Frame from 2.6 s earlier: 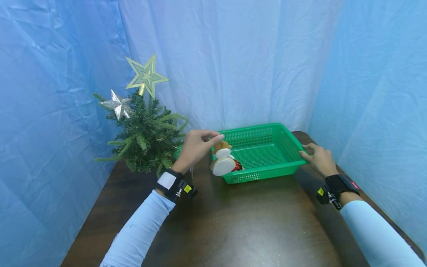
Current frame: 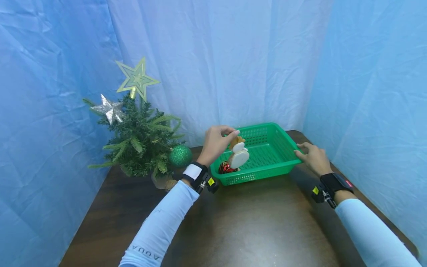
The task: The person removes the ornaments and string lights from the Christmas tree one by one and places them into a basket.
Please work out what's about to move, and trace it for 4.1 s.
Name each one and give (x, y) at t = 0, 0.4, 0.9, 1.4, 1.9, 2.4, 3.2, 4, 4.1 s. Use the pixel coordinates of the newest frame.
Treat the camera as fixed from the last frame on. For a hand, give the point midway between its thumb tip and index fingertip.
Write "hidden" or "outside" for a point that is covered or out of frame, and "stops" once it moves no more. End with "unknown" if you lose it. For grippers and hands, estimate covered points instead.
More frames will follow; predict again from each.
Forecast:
left hand: (237, 133) (239, 135) (242, 137) (243, 142) (244, 151) (222, 130) (82, 102) (96, 109) (97, 110)

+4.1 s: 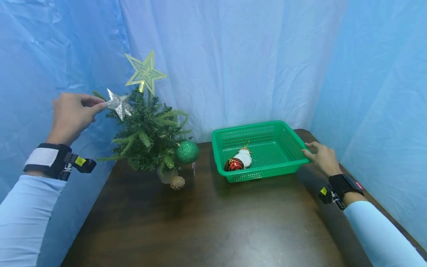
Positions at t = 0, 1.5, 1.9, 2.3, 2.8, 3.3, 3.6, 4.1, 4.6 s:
silver glitter star ornament: (117, 103) (114, 77) (124, 79) (134, 86) (142, 92) (153, 95) (157, 97) (163, 99) (169, 102)
left hand: (106, 104) (96, 81) (106, 84) (117, 90) (127, 94) (138, 97) (142, 98) (149, 99) (155, 103)

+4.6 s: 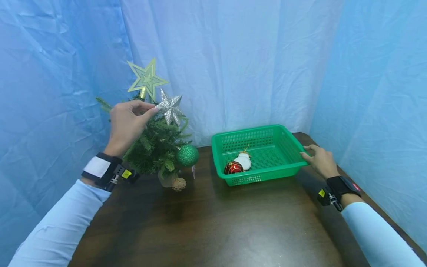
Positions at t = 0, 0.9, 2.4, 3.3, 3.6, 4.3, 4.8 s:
silver glitter star ornament: (169, 107) (177, 113) (195, 121) (202, 126) (206, 129) (211, 134) (212, 137)
left hand: (156, 108) (164, 113) (183, 119) (190, 125) (193, 127) (198, 131) (201, 134)

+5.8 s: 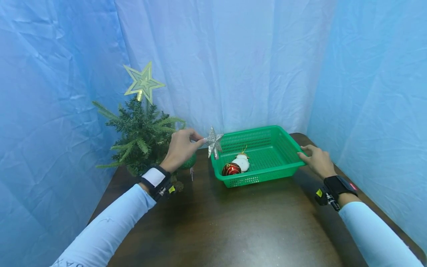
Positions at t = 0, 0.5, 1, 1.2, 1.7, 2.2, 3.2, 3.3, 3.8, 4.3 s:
silver glitter star ornament: (214, 142) (219, 146) (223, 149) (225, 151) (228, 155) (233, 158) (235, 169) stops
left hand: (203, 140) (208, 143) (213, 147) (214, 149) (218, 151) (222, 154) (227, 158) (225, 154) (171, 148) (169, 175)

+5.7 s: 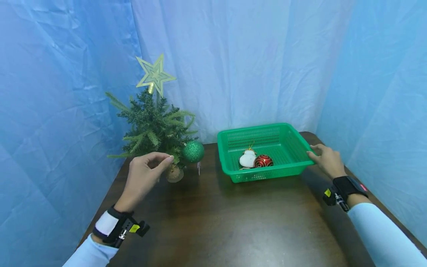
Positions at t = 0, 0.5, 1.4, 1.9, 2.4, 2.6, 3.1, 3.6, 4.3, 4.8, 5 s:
brown pine cone ornament: (173, 173) (176, 173) (190, 165) (199, 163) (206, 159) (210, 157) (217, 153) (218, 152) (219, 152) (222, 152) (223, 153)
left hand: (170, 158) (173, 156) (185, 150) (195, 147) (203, 143) (206, 142) (214, 139) (215, 137) (217, 138) (220, 138) (221, 138)

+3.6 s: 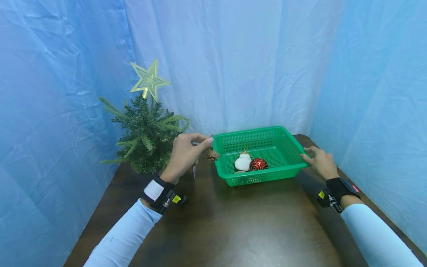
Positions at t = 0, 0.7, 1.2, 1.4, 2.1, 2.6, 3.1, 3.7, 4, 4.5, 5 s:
brown pine cone ornament: (213, 156) (213, 156) (216, 156) (217, 156) (221, 158) (222, 159) (223, 159) (224, 159) (224, 159) (226, 161) (228, 162)
left hand: (210, 141) (211, 141) (215, 141) (216, 141) (219, 143) (222, 145) (223, 146) (224, 145) (225, 146) (226, 148) (227, 150)

